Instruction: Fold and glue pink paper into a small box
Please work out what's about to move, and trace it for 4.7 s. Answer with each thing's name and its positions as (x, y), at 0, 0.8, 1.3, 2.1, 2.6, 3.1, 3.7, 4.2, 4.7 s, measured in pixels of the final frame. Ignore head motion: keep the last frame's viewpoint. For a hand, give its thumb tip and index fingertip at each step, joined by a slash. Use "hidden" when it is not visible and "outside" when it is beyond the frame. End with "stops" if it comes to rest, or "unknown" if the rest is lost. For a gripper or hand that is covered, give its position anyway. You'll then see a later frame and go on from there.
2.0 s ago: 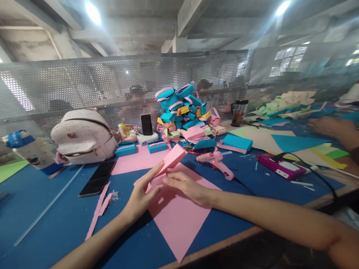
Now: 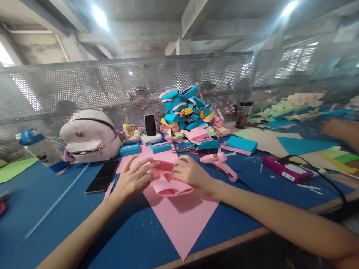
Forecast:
folded pink paper box: (168, 182) (170, 189) (168, 188) (163, 181) (164, 165) (157, 172) (168, 161) stops
left hand: (150, 176)/(156, 179) (159, 194)/(170, 189) (154, 199)/(168, 189) (177, 195)/(173, 191) (151, 175)/(163, 172) (148, 166)/(165, 160) (172, 174)/(169, 149) (167, 177)/(168, 161) (169, 181)/(171, 165)
right hand: (175, 178)/(169, 179) (178, 189)/(172, 188) (178, 191)/(170, 188) (175, 181)/(174, 183) (171, 168)/(167, 159) (162, 186)/(165, 178) (166, 171)/(166, 163) (170, 172)/(172, 167) (171, 174)/(168, 170)

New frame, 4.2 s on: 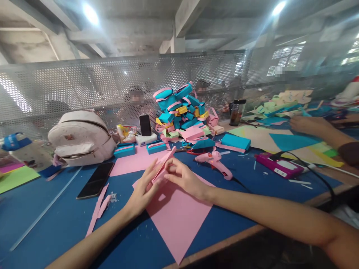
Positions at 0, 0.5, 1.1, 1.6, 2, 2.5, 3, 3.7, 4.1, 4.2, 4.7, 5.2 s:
folded pink paper box: (163, 166) (165, 165) (167, 161) (153, 153) (152, 153) (154, 155) (157, 156) stops
pink hot glue gun: (214, 161) (214, 161) (214, 161) (214, 161) (214, 161) (210, 161) (186, 168) (179, 169) (179, 169) (180, 169) (183, 167) (187, 164)
left hand: (161, 180)/(163, 163) (163, 183)/(165, 167) (162, 179)/(146, 156) (156, 173)/(138, 153) (156, 172)/(137, 153) (157, 176)/(136, 153) (160, 180)/(140, 154) stops
right hand: (164, 175)/(166, 169) (165, 176)/(162, 172) (166, 172)/(165, 172) (172, 174)/(164, 163) (226, 178)/(231, 184) (208, 168)/(204, 164) (187, 177)/(186, 184) (182, 174)/(186, 189) (182, 174)/(188, 190) (183, 174)/(189, 189) (185, 172)/(192, 187) (189, 169)/(196, 184)

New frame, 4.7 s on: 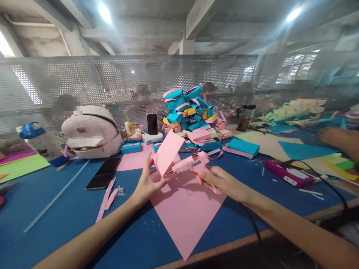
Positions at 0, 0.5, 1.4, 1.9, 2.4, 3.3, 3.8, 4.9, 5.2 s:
folded pink paper box: (168, 154) (168, 153) (167, 154) (158, 150) (156, 150) (170, 154) (173, 158) (172, 157) (173, 160)
pink hot glue gun: (195, 165) (198, 162) (205, 160) (206, 160) (213, 156) (225, 161) stops
left hand: (168, 177)/(151, 151) (168, 178)/(150, 152) (168, 178)/(150, 151) (163, 170)/(142, 149) (162, 170)/(142, 149) (167, 175)/(151, 149) (168, 176)/(152, 150) (168, 176)/(149, 149) (170, 178)/(151, 150)
right hand: (197, 169)/(201, 185) (201, 167)/(205, 183) (206, 165)/(212, 180) (207, 163)/(204, 175) (211, 161)/(213, 164) (185, 160)/(171, 156) (181, 161)/(174, 163) (175, 173)/(173, 168) (173, 175)/(171, 173)

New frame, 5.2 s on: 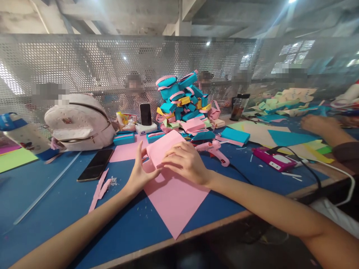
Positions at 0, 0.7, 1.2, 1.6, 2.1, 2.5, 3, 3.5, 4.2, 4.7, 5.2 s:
left hand: (161, 168)/(142, 141) (162, 170)/(145, 140) (164, 170)/(145, 140) (164, 169)/(144, 139) (162, 168)/(144, 140) (161, 165)/(143, 140) (160, 165)/(141, 139) (148, 163)/(163, 161) (154, 171)/(173, 180) (141, 158)/(153, 144) (144, 154)/(145, 140)
right hand: (164, 165)/(162, 163) (163, 169)/(162, 167) (163, 168)/(163, 166) (165, 165)/(165, 163) (167, 162)/(166, 160) (167, 160)/(166, 156) (168, 160)/(166, 155) (171, 155)/(170, 149) (173, 151)/(171, 145) (174, 150)/(174, 149) (173, 151)/(172, 152)

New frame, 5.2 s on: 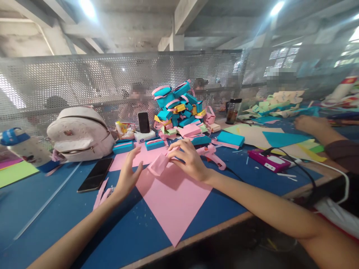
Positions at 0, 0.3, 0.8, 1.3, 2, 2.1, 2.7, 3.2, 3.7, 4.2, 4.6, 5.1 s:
folded pink paper box: (160, 163) (159, 166) (159, 170) (156, 157) (160, 165) (158, 168) (157, 169) (156, 167) (151, 162) (153, 167) (155, 167) (156, 170)
left hand: (142, 162)/(143, 148) (146, 160)/(148, 154) (159, 182)/(151, 148) (161, 178)/(140, 143) (160, 180)/(157, 158) (163, 183)/(168, 165) (156, 170)/(157, 161) (151, 168)/(154, 166) (149, 164)/(146, 152) (148, 167)/(149, 169) (146, 169)/(153, 166) (146, 170)/(156, 167)
right hand: (169, 158)/(168, 159) (168, 159)/(166, 161) (165, 172)/(159, 176) (164, 167)/(164, 162) (167, 160)/(169, 163) (165, 164)/(168, 165) (162, 179)/(160, 165) (161, 176)/(160, 164) (161, 177)/(160, 167) (163, 173)/(163, 166) (163, 170)/(163, 160) (199, 175)/(202, 175)

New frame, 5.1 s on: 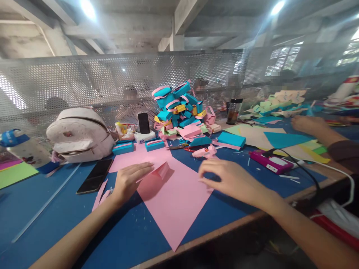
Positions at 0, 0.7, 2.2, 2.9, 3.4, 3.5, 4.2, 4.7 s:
pink hot glue gun: (208, 153) (206, 151) (182, 165) (184, 164) (185, 163) (185, 163) (187, 163) (188, 166)
left hand: (145, 172)/(155, 169) (148, 171)/(154, 167) (149, 172)/(152, 168) (148, 172)/(152, 168) (147, 171)/(152, 168) (147, 171)/(151, 167) (147, 170)/(150, 166) (145, 169)/(149, 166)
right hand: (199, 178)/(202, 178) (204, 156)/(205, 159) (184, 169)/(188, 180) (185, 168)/(192, 180) (186, 167)/(195, 179) (186, 167)/(195, 179) (187, 168)/(188, 175) (189, 173)/(194, 177)

